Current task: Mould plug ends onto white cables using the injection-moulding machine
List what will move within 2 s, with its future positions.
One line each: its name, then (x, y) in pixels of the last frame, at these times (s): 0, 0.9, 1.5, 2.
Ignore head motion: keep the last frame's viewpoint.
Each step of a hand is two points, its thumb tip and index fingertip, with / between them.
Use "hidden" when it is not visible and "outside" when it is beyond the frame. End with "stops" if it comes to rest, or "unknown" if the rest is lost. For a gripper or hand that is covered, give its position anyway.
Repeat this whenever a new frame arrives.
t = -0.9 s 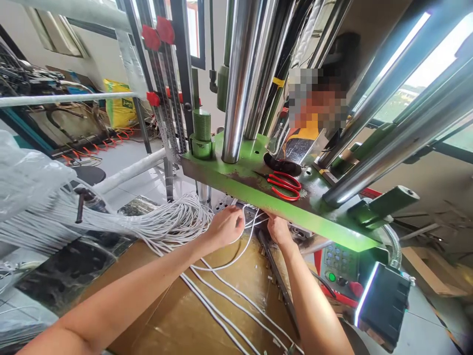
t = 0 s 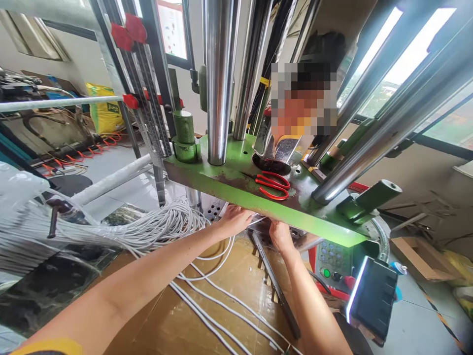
right hand: (268, 219)/(264, 213) (277, 224)/(272, 216) (275, 228)/(269, 214) (266, 222)/(257, 209)

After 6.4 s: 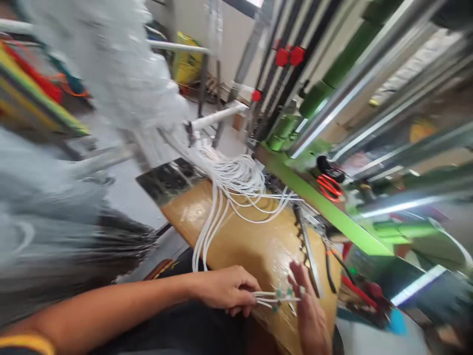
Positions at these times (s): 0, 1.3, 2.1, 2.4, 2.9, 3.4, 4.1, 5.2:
slim steel plug-holder bar: (307, 249) (298, 264) stops
bunch of four white cables with teal connectors: (250, 297) (258, 286) (266, 288) (266, 289) (268, 289) (268, 269) (266, 269) (271, 269)
left hand: (264, 309)/(261, 318) (272, 290)/(276, 299) (273, 291)/(283, 299) (273, 292)/(282, 299) (274, 293)/(283, 299) (280, 275)/(275, 281) (278, 270)/(275, 274) (284, 262)/(279, 267)

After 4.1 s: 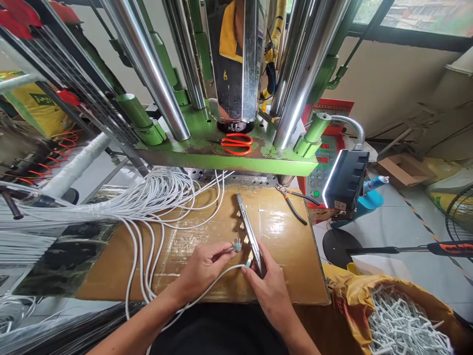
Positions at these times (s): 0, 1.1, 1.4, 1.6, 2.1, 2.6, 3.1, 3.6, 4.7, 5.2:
slim steel plug-holder bar: (251, 234) (250, 234) (249, 234) (249, 233) (249, 233) (258, 234) stops
bunch of four white cables: (219, 188) (219, 188) (219, 188) (219, 188) (219, 188) (219, 188) (219, 188) (219, 188) (220, 176) (219, 177)
bunch of four white cables with teal connectors: (219, 263) (221, 261) (221, 257) (221, 258) (221, 257) (227, 252) (229, 250) (234, 251) stops
left hand: (234, 253)/(237, 256) (235, 241)/(236, 249) (231, 238)/(236, 237) (228, 236)/(239, 236) (232, 233)/(239, 235) (238, 224)/(243, 222) (238, 220)/(245, 220) (241, 207)/(241, 186) (221, 181)/(224, 180) (220, 180)/(224, 180)
right hand: (246, 266)/(253, 239) (246, 266)/(252, 238) (246, 266)/(252, 239) (246, 265)/(253, 239) (245, 265)/(253, 238) (257, 265)/(260, 239) (258, 266)/(261, 240) (275, 259)/(270, 237) unknown

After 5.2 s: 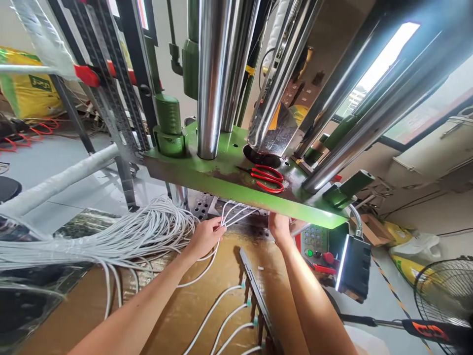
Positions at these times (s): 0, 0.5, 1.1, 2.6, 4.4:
slim steel plug-holder bar: hidden hidden (248, 261) (262, 256) (265, 268)
bunch of four white cables: (223, 222) (217, 216) (225, 245) (220, 336) (99, 202)
left hand: (225, 227)/(228, 226) (223, 218)/(225, 218) (229, 234)/(232, 235) (218, 321)/(218, 331) (107, 186)/(108, 184)

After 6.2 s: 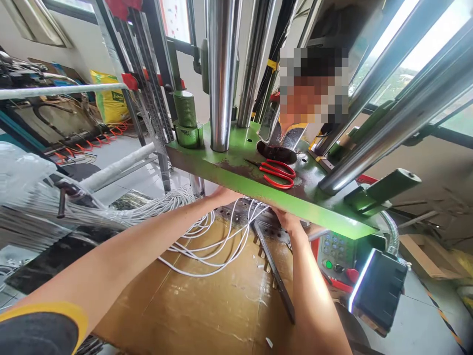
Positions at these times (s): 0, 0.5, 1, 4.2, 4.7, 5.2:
slim steel plug-holder bar: (274, 269) (274, 269) (274, 269) (274, 269) (271, 255) (277, 264)
left hand: (247, 194)/(247, 189) (248, 200)/(247, 191) (257, 198)/(255, 193) unknown
right hand: (273, 205)/(275, 196) (275, 207)/(273, 206) (266, 209)/(261, 206) outside (275, 284)/(270, 258) outside

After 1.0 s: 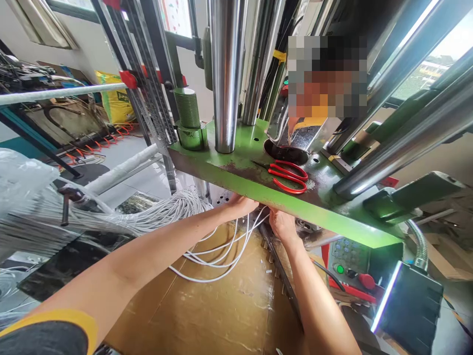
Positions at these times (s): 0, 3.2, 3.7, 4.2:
slim steel plug-holder bar: (281, 273) (281, 273) (280, 259) (287, 269)
right hand: (273, 210)/(268, 207) outside (284, 289)/(278, 262) outside

